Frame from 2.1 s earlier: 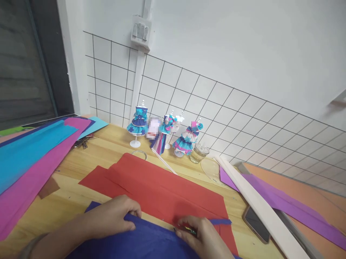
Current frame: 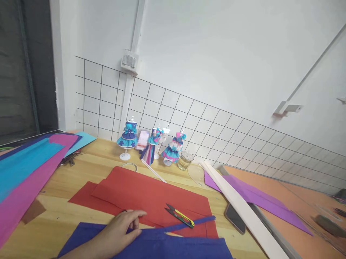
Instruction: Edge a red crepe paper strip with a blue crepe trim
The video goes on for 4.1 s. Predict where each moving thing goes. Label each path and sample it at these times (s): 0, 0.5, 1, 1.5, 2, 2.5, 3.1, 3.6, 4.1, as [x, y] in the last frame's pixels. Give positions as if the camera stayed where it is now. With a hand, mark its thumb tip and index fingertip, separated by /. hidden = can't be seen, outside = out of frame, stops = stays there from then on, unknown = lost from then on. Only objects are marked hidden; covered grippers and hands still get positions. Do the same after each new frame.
yellow and black thread snips: [181, 216] [181, 216] [181, 216] [177, 213] [182, 209] [173, 247] [172, 234] [168, 234] [167, 232]
left hand: [138, 232]/[146, 216] [138, 231]/[147, 217] [138, 232]/[145, 229] [143, 228]/[141, 237] [148, 229]/[146, 235] [147, 229]/[143, 236] [148, 230]/[146, 241] stops

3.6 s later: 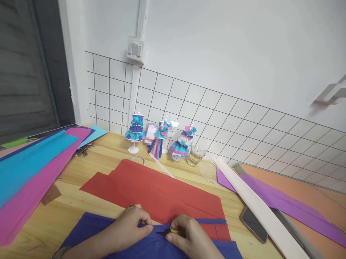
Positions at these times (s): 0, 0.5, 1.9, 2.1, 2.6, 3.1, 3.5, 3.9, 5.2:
dark blue crepe paper sheet: [151, 243] [151, 244] [150, 243] [149, 242] [148, 244] [147, 244] [147, 246] [145, 249] [138, 249]
yellow and black thread snips: [173, 232] [172, 230] [172, 230] [172, 230] [172, 231] [173, 230] [169, 234] [168, 233] [164, 231]
left hand: [151, 225]/[149, 235] [151, 225]/[149, 235] [145, 230]/[150, 228] [142, 229]/[150, 221] [142, 231]/[151, 222] [140, 231]/[149, 224] [145, 229]/[147, 231] [148, 230]/[150, 236] [140, 235]/[150, 223]
right hand: [169, 237]/[171, 234] [166, 234]/[169, 235] [166, 234]/[170, 237] [167, 234]/[169, 235] [168, 235]/[171, 235] [169, 233]/[172, 234] [167, 238]/[166, 237] [163, 238]/[165, 238] [157, 237]/[161, 236]

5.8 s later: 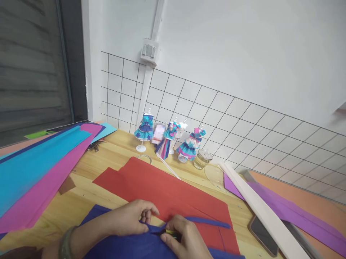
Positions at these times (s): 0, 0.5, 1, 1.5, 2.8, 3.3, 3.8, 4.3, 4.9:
dark blue crepe paper sheet: [144, 245] [143, 245] [143, 245] [142, 243] [133, 242] [133, 241] [133, 242] [133, 241] [129, 240]
yellow and black thread snips: [169, 232] [169, 233] [169, 233] [167, 231] [158, 228] [158, 228] [158, 228] [158, 227] [155, 226]
left hand: [145, 231]/[158, 217] [146, 231]/[158, 219] [145, 231]/[158, 219] [144, 224]/[154, 213] [143, 224]/[153, 213] [143, 224]/[153, 214] [142, 223]/[153, 214] [140, 220]/[151, 212] [134, 222]/[147, 213]
right hand: [163, 235]/[166, 237] [163, 237]/[166, 239] [163, 235]/[165, 238] [164, 233]/[165, 236] [153, 231]/[155, 234] stops

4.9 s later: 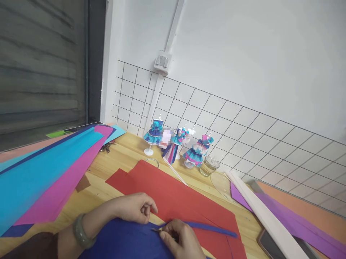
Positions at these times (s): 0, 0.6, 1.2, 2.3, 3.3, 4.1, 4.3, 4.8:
dark blue crepe paper sheet: [141, 242] [135, 243] [134, 244] [133, 245] [138, 246] [180, 255] [181, 253] [176, 254]
yellow and black thread snips: [165, 230] [160, 228] [158, 228] [158, 227] hidden hidden [231, 249] [179, 233]
left hand: [145, 224]/[157, 217] [145, 227]/[157, 217] [144, 230]/[157, 217] [145, 226]/[157, 217] [141, 230]/[151, 219] [148, 234]/[159, 228] [149, 233]/[159, 228] [149, 232]/[156, 231]
right hand: [163, 233]/[164, 237] [157, 231]/[158, 235] [154, 230]/[155, 235] [153, 229]/[155, 238] unknown

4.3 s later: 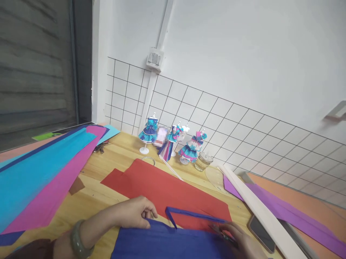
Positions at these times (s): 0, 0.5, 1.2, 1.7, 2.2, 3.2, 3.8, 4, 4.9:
dark blue crepe paper sheet: [178, 244] [173, 245] [172, 243] [175, 243] [176, 246] [174, 249] [172, 249] [170, 249] [167, 250]
yellow and black thread snips: [224, 235] [175, 225] [177, 220] [193, 232] [183, 229] [179, 230] [177, 229] [175, 228] [171, 228]
left hand: [147, 229]/[157, 222] [147, 227]/[154, 226] [156, 225]/[156, 227] [151, 222]/[153, 227] [151, 222]/[153, 226] [158, 221]/[158, 228] [153, 222]/[157, 227] stops
right hand: [221, 235]/[214, 230] [175, 231]/[166, 223] [171, 222]/[167, 220] [187, 231]/[189, 235] [180, 232]/[183, 232] [176, 239]/[180, 232] [171, 235]/[175, 233] [168, 236]/[173, 232] [163, 234]/[176, 237]

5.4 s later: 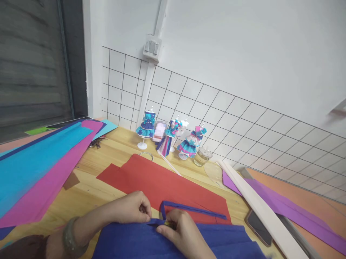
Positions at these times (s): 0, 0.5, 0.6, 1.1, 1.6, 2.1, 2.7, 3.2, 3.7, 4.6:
dark blue crepe paper sheet: [161, 245] [159, 241] [159, 240] [158, 241] [158, 242] [158, 241] [155, 243] stops
left hand: [147, 219]/[150, 224] [147, 219]/[151, 225] [148, 219]/[151, 225] [147, 221]/[151, 225] [146, 221]/[151, 226] [143, 220]/[147, 225] [141, 220]/[143, 226] [142, 220]/[144, 225] [141, 221]/[145, 226] [136, 226]/[140, 226]

